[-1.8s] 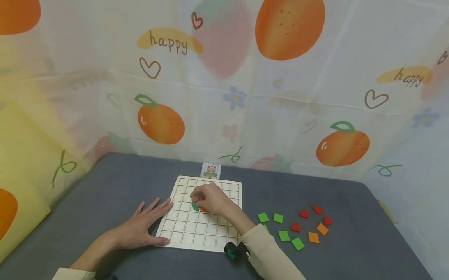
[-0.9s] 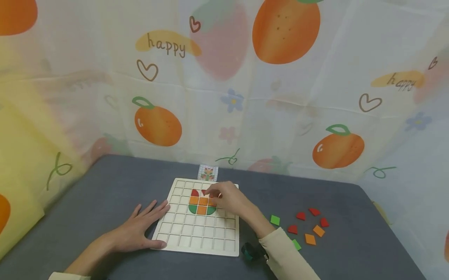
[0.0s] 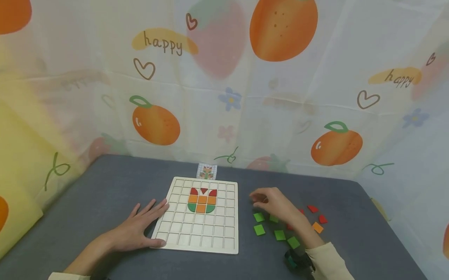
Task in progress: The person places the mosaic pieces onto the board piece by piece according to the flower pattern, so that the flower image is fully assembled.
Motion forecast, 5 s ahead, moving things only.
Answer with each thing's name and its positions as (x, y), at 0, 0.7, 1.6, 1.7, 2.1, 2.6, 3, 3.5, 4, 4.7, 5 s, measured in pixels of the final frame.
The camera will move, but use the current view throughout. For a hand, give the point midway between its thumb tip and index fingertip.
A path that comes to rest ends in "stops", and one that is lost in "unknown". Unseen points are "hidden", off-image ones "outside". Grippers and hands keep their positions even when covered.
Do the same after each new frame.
light green square tile: (274, 219) (274, 217) (266, 209) (261, 208) (243, 209) (221, 211) (210, 209) (199, 217) stops
right hand: (247, 201) (265, 215) (258, 204) (254, 203) (235, 205) (214, 205) (202, 204) (192, 211) stops

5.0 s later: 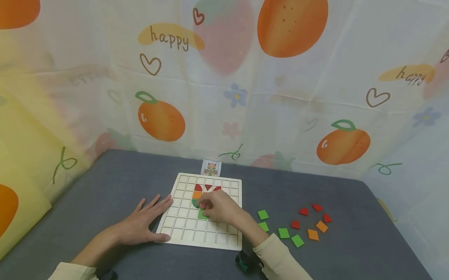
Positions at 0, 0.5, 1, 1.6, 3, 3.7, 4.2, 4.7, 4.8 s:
red quarter-circle tile: (304, 212) (304, 212) (304, 212) hidden (303, 212) (284, 206) (264, 204) (249, 203) (246, 205)
right hand: (196, 209) (200, 207) (222, 203) (265, 201) (295, 208) (276, 201) (258, 199) (242, 200) (238, 201)

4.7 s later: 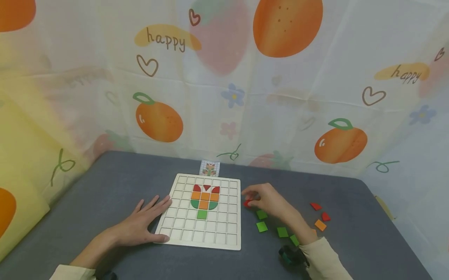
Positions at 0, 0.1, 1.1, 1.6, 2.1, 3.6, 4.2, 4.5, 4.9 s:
red quarter-circle tile: (248, 203) (244, 205) (213, 215) stops
right hand: (241, 199) (236, 201) (206, 210) (205, 212) (205, 212) (267, 201) (300, 200) (305, 204) (305, 205)

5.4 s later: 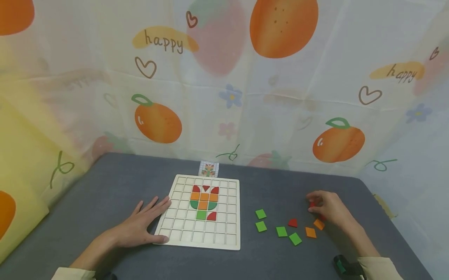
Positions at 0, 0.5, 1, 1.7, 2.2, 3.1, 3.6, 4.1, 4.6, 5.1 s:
red quarter-circle tile: (313, 205) (304, 202) (292, 198) (269, 195) (250, 194) (224, 194) (212, 198) (196, 210) (190, 215) (190, 215)
right hand: (302, 204) (294, 202) (283, 198) (260, 196) (241, 196) (215, 196) (202, 199) (186, 204) (181, 209) (181, 209)

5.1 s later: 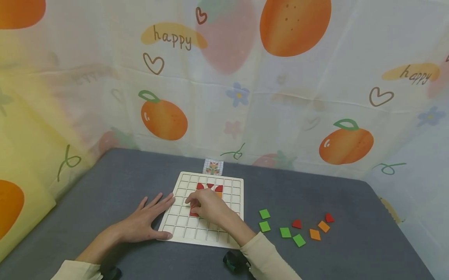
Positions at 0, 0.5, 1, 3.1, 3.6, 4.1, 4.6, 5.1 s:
light green square tile: (265, 214) (265, 214) (265, 214) (266, 214) (255, 209) (239, 210) (230, 210) (225, 215)
right hand: (185, 207) (185, 207) (187, 206) (259, 208) (248, 205) (232, 205) (223, 204) (218, 209)

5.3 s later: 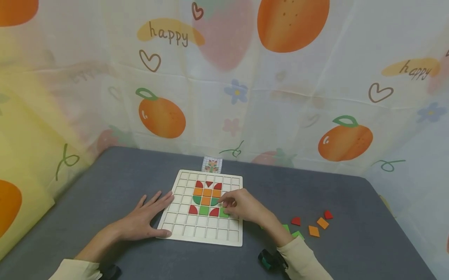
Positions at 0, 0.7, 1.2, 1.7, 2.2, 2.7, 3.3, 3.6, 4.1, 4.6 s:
light green square tile: (263, 225) (263, 225) (263, 225) (263, 225) (263, 225) (263, 224) (264, 223) (259, 219) (241, 213) (224, 206)
right hand: (217, 207) (218, 207) (229, 206) (249, 209) (257, 218) (258, 219) (256, 216) (252, 213) (235, 206) (218, 200)

